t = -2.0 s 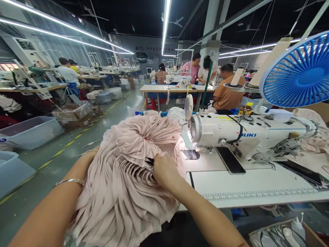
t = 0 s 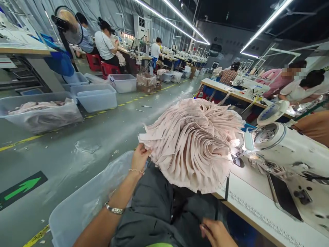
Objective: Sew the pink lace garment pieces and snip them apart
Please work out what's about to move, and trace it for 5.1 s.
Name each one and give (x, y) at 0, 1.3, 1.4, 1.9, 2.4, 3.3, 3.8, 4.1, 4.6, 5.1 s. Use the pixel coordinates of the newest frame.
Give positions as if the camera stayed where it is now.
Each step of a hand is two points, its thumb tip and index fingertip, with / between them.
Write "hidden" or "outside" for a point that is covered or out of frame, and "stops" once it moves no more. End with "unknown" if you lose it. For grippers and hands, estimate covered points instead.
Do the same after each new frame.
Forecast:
black thread snips: hidden hidden hidden hidden hidden (157, 156) (165, 165) (165, 160) (162, 159) (171, 162)
left hand: (155, 149)/(152, 146) (160, 165)/(167, 160) (159, 158)/(164, 157) (144, 149)/(139, 148) (143, 143)/(145, 139) (148, 145)/(153, 138) (150, 147)/(153, 143) (150, 148)/(154, 139) (150, 149)/(154, 140) (160, 160)/(161, 154)

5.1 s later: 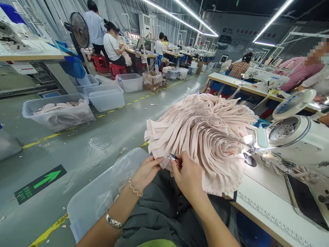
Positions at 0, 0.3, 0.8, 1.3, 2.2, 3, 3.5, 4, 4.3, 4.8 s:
black thread snips: (174, 159) (169, 162) (175, 160) (163, 161) (164, 160) (173, 167) (171, 161) (170, 166) (175, 167) (179, 177)
left hand: (164, 157)/(164, 151) (153, 146)/(157, 137) (165, 162)/(165, 157) (154, 148)/(159, 141) (154, 149)/(154, 137) (153, 149)/(158, 144) (167, 166)/(165, 158) (154, 150)/(159, 143) (161, 160)/(161, 155) (158, 156)/(158, 153)
right hand: (173, 159)/(177, 160) (168, 162)/(171, 163) (173, 159)/(177, 162) (164, 162)/(167, 163) (164, 161)/(168, 160) (172, 166)/(175, 166) (170, 161)/(173, 164) (170, 167)/(173, 165) (174, 164)/(177, 168) (177, 175)/(180, 175)

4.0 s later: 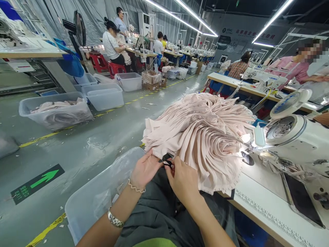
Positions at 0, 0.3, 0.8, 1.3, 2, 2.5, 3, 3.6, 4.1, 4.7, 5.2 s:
bundle of pink lace garment pieces: (198, 138) (198, 137) (198, 137) (197, 136) (198, 136) (197, 136) (196, 136) (194, 135) (196, 132) (197, 131) (193, 131)
black thread snips: (168, 164) (174, 165) (178, 175) (180, 177) (171, 179) (181, 185) (182, 191) (180, 198) (192, 206) (187, 203) (199, 205)
left hand: (153, 148)/(158, 141) (160, 158)/(160, 153) (157, 155)/(157, 152) (171, 173)/(173, 168) (165, 166)/(165, 163) (162, 166)/(166, 155) (174, 176)/(174, 168) (165, 170)/(166, 162) (185, 180)/(182, 168) (181, 179)/(179, 164) (181, 178)/(181, 165)
right hand: (169, 165)/(171, 163) (173, 162)/(176, 166) (175, 173)/(178, 173) (179, 174)/(181, 178) (172, 178)/(175, 184) (180, 185)/(182, 185) (184, 193)/(184, 191) (182, 191)/(177, 197) (195, 197)/(190, 202) (188, 194)/(184, 198) (203, 200)/(198, 204)

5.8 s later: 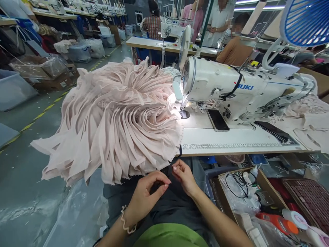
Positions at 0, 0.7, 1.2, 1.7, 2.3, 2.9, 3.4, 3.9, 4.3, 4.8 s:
bundle of pink lace garment pieces: (119, 120) (117, 120) (116, 118) (119, 115) (114, 114) (94, 116) (98, 120) (97, 120) (96, 120) (97, 123)
black thread snips: (173, 169) (172, 161) (186, 148) (190, 137) (191, 133) (177, 152) (139, 182) (158, 167) (153, 157) (165, 141)
left hand: (167, 183)/(169, 184) (156, 163)/(163, 164) (167, 158)/(172, 153) (181, 155)/(176, 153) (176, 135)/(173, 132) (98, 162)/(103, 159) (113, 189)/(122, 186) (141, 165)/(147, 157) (143, 165)/(147, 164) (150, 160)/(151, 162)
right hand: (173, 166)/(175, 169) (173, 159)/(173, 166) (189, 149)/(190, 149) (190, 139)/(192, 137) (190, 134)/(192, 133) (176, 157)/(176, 152) (136, 176)/(138, 189) (154, 169)/(156, 172) (156, 157)/(160, 161) (169, 141)/(169, 142)

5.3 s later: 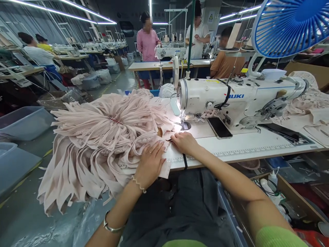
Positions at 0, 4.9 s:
bundle of pink lace garment pieces: (107, 144) (131, 152)
black thread snips: (170, 140) (121, 178)
right hand: (173, 140)/(174, 140) (118, 173)/(108, 172)

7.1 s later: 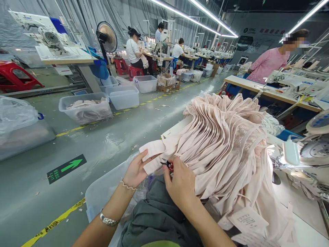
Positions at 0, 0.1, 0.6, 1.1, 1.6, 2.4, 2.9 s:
left hand: (149, 150)/(155, 147) (150, 151)/(155, 146) (159, 164)/(160, 152) (151, 152)/(155, 144) (152, 153)/(156, 147) (157, 158)/(160, 152) (159, 159)/(165, 154)

